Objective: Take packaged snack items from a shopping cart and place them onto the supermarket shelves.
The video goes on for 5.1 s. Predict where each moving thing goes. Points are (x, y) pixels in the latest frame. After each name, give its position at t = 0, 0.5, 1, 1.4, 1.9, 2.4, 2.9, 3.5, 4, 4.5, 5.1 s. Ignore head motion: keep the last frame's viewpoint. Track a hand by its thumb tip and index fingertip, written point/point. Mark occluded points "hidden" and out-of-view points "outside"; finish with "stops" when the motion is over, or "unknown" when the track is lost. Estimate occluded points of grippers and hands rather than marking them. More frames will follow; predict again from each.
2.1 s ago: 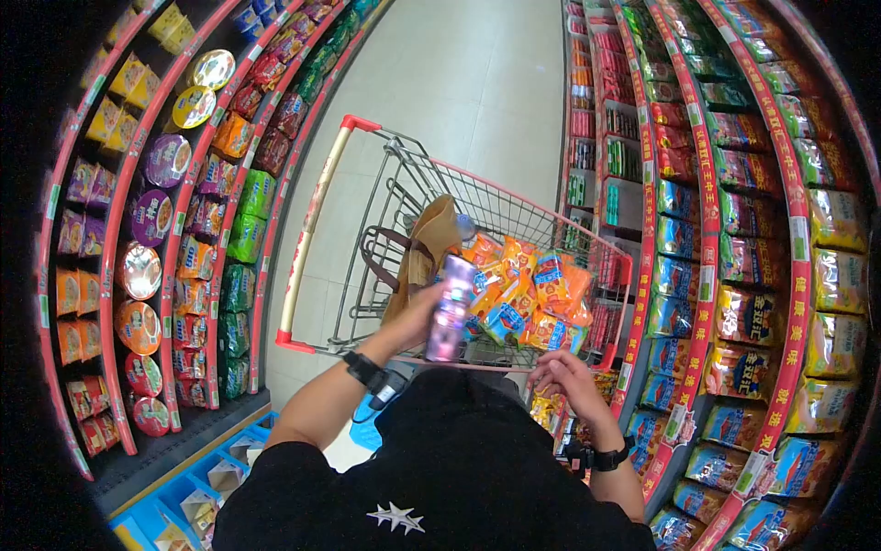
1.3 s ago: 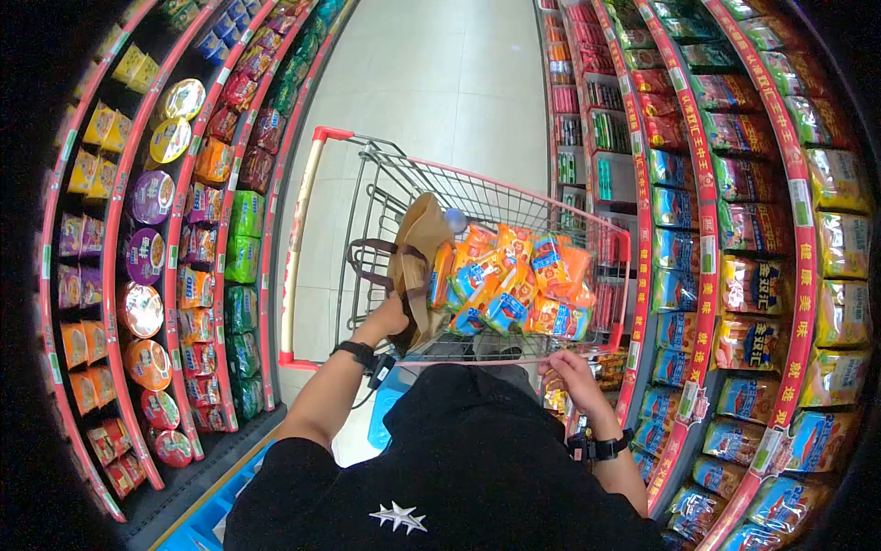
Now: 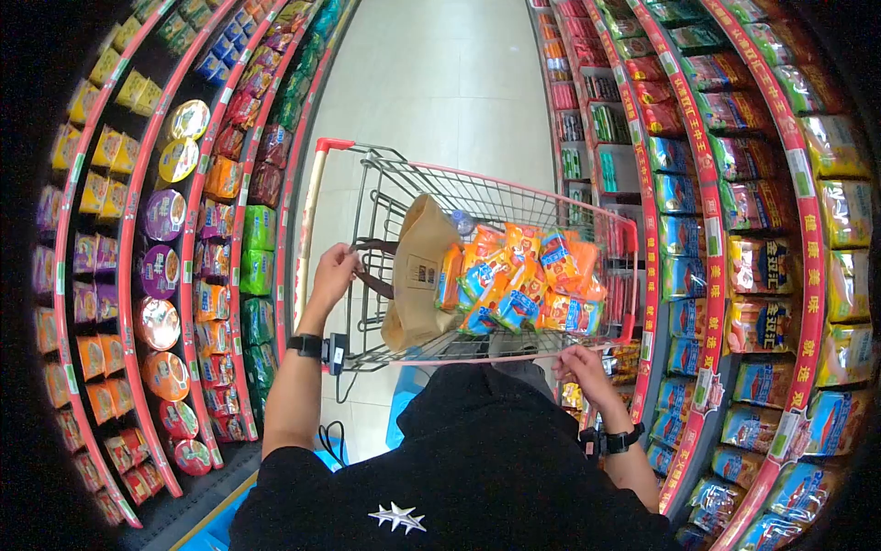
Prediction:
brown paper bag with handles: (420, 273) (464, 218) stops
orange and blue sausage pack: (520, 300) (520, 300) (520, 300) (542, 255) (580, 248) (699, 472) (670, 538) (673, 548) (697, 523) (704, 501) (710, 480)
left hand: (361, 255)/(362, 259) (350, 236)/(350, 228) (510, 284)/(498, 273) (543, 273)/(535, 264) (566, 246)/(564, 241) (665, 479)/(682, 450) (673, 541)/(698, 519) (709, 533)/(705, 533) (683, 527)/(706, 511) (723, 503)/(734, 493) (670, 489)/(681, 486)
right hand: (565, 356)/(561, 361) (572, 351)/(567, 356) (590, 359)/(582, 363) (610, 403)/(603, 404) (619, 407)/(611, 406) (679, 488)/(685, 463) (683, 533)/(679, 513) (679, 533)/(681, 512) (690, 530)/(695, 520) (716, 499)/(722, 501) (710, 496)/(713, 496)

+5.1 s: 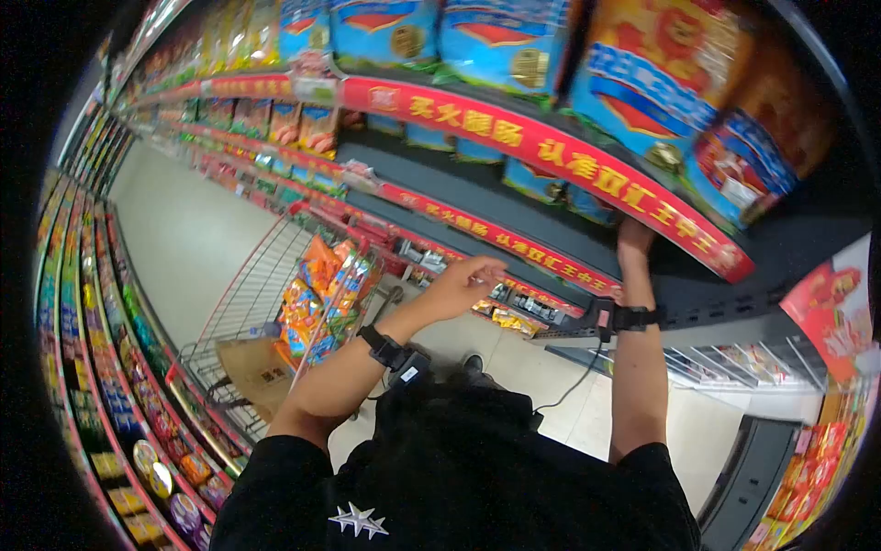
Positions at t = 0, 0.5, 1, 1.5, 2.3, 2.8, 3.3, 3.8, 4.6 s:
orange and blue sausage pack: (595, 201) (607, 216) (606, 215) (593, 205) stops
orange and blue sausage pack: (350, 282) (350, 282) (350, 282) (360, 282) (364, 278) (354, 282) (318, 239) (476, 286) (478, 290)
left hand: (492, 287)/(505, 267) (376, 341)/(382, 330) (333, 302)/(331, 296) (351, 296)/(346, 282) (360, 290)/(352, 287) (350, 295)/(352, 288) (306, 263)/(303, 249) (436, 277)/(455, 248) (484, 325)/(471, 260)
right hand: (620, 203)/(631, 196) (626, 213)/(644, 200) (621, 236)/(638, 227) (494, 305)/(491, 302) (458, 320)/(455, 317) (451, 321)/(448, 318) (404, 290)/(403, 289) (491, 287)/(485, 275) (490, 302)/(499, 261)

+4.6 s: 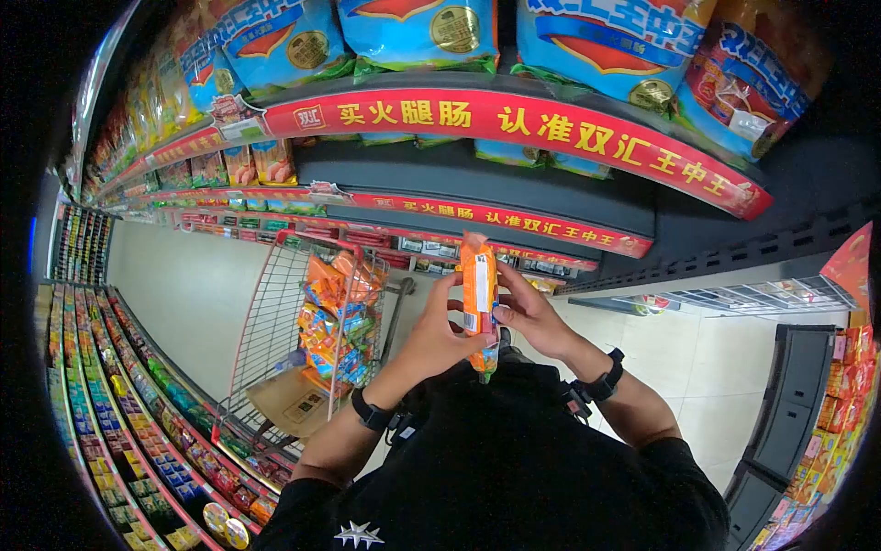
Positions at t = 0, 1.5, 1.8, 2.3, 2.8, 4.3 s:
orange and blue sausage pack: hidden hidden hidden (328, 376) (328, 376) (281, 355)
left hand: (495, 339)/(464, 273) (479, 216)/(476, 205) (481, 230)/(482, 221) (426, 308)/(429, 301) (332, 367)/(334, 364) (274, 350)/(278, 352)
right hand: (495, 311)/(494, 263) (497, 225)/(504, 217) (507, 230)/(514, 221) (516, 290)/(519, 271) (435, 332)/(434, 324) (338, 345)/(340, 333)

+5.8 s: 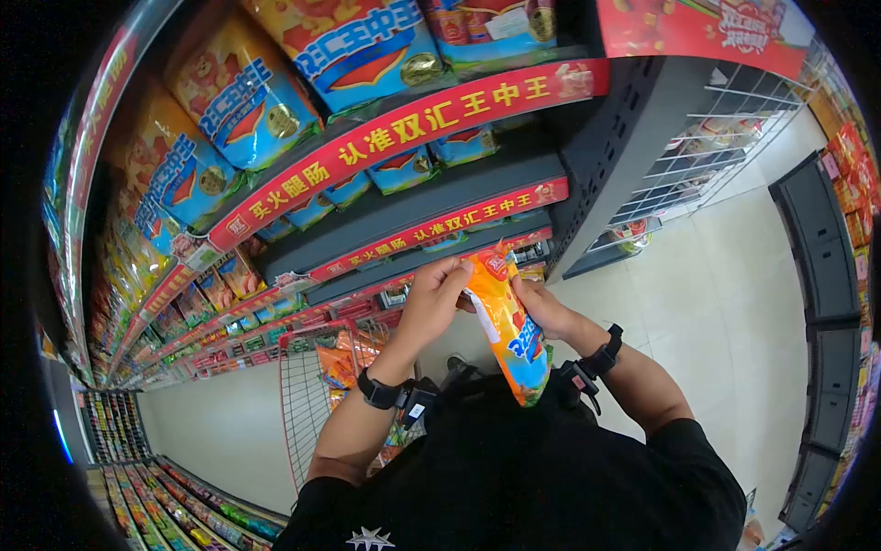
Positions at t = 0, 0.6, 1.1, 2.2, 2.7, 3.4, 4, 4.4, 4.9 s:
orange and blue sausage pack: (509, 322) (512, 333) (518, 252) hidden hidden (514, 168) (517, 176) stops
left hand: (470, 264)/(475, 282) (487, 284)/(475, 266) (507, 281)/(495, 254) (518, 147)/(501, 121) (509, 163)/(482, 138) (431, 335)/(431, 321) (387, 430)/(388, 422) (358, 403)/(354, 402) (363, 387)/(352, 378)
right hand: (512, 277)/(489, 290) (508, 278)/(480, 298) (534, 216)/(520, 218) (508, 196)/(516, 149) (496, 186)/(501, 149) (521, 204)/(520, 178) (412, 379)/(406, 372) (374, 413)/(371, 408) (394, 410)/(390, 405)

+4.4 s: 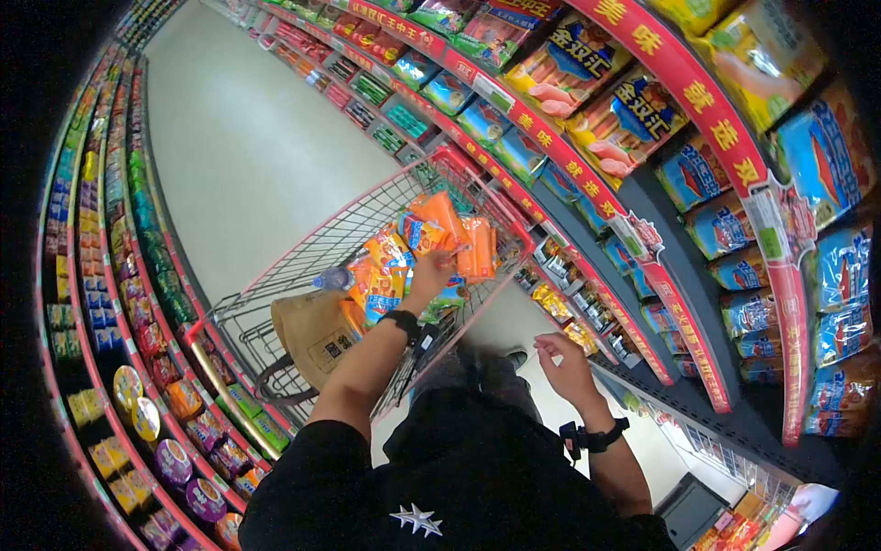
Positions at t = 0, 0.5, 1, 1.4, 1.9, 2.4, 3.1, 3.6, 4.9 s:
orange sausage pack with red window: (423, 237) (419, 222) (413, 235) (465, 294) (559, 374) (601, 388) (565, 379) (526, 367) (525, 317)
left hand: (454, 267)/(446, 258) (449, 243)/(449, 223) (418, 236)/(421, 237) (457, 289)/(458, 286) (521, 345)/(516, 321) (459, 332)/(450, 328) (400, 319)/(397, 313) (377, 313)/(379, 303) (525, 286)/(531, 275)
right hand: (541, 350)/(539, 340) (540, 356)/(538, 345) (528, 359)/(526, 352) (505, 364)/(521, 323) (551, 390)/(558, 372) (620, 401)/(610, 376) (603, 361)/(563, 346) (560, 349)/(518, 338) (540, 316)/(538, 300)

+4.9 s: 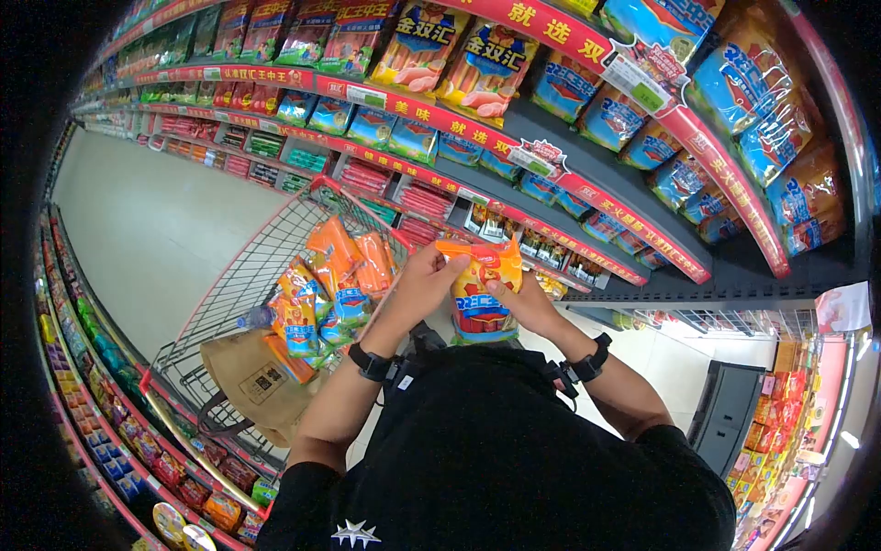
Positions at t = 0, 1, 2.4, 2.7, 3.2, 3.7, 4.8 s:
orange sausage pack with red window: (482, 292) (553, 234) (473, 175) stops
orange and blue sausage pack: (299, 326) (299, 326) (299, 326) (293, 352) (295, 329) (299, 321) (318, 218)
left hand: (464, 261)/(467, 250) (537, 243)/(531, 219) (388, 286)/(380, 275) (320, 352)/(314, 349) (305, 341)/(303, 337) (310, 330)/(302, 328) (328, 245)/(323, 229)
right hand: (489, 282)/(484, 271) (554, 251)/(557, 231) (500, 201)/(504, 200) (386, 260)/(390, 274) (148, 278)/(137, 323) (176, 227)/(179, 235) (397, 259)/(391, 241)

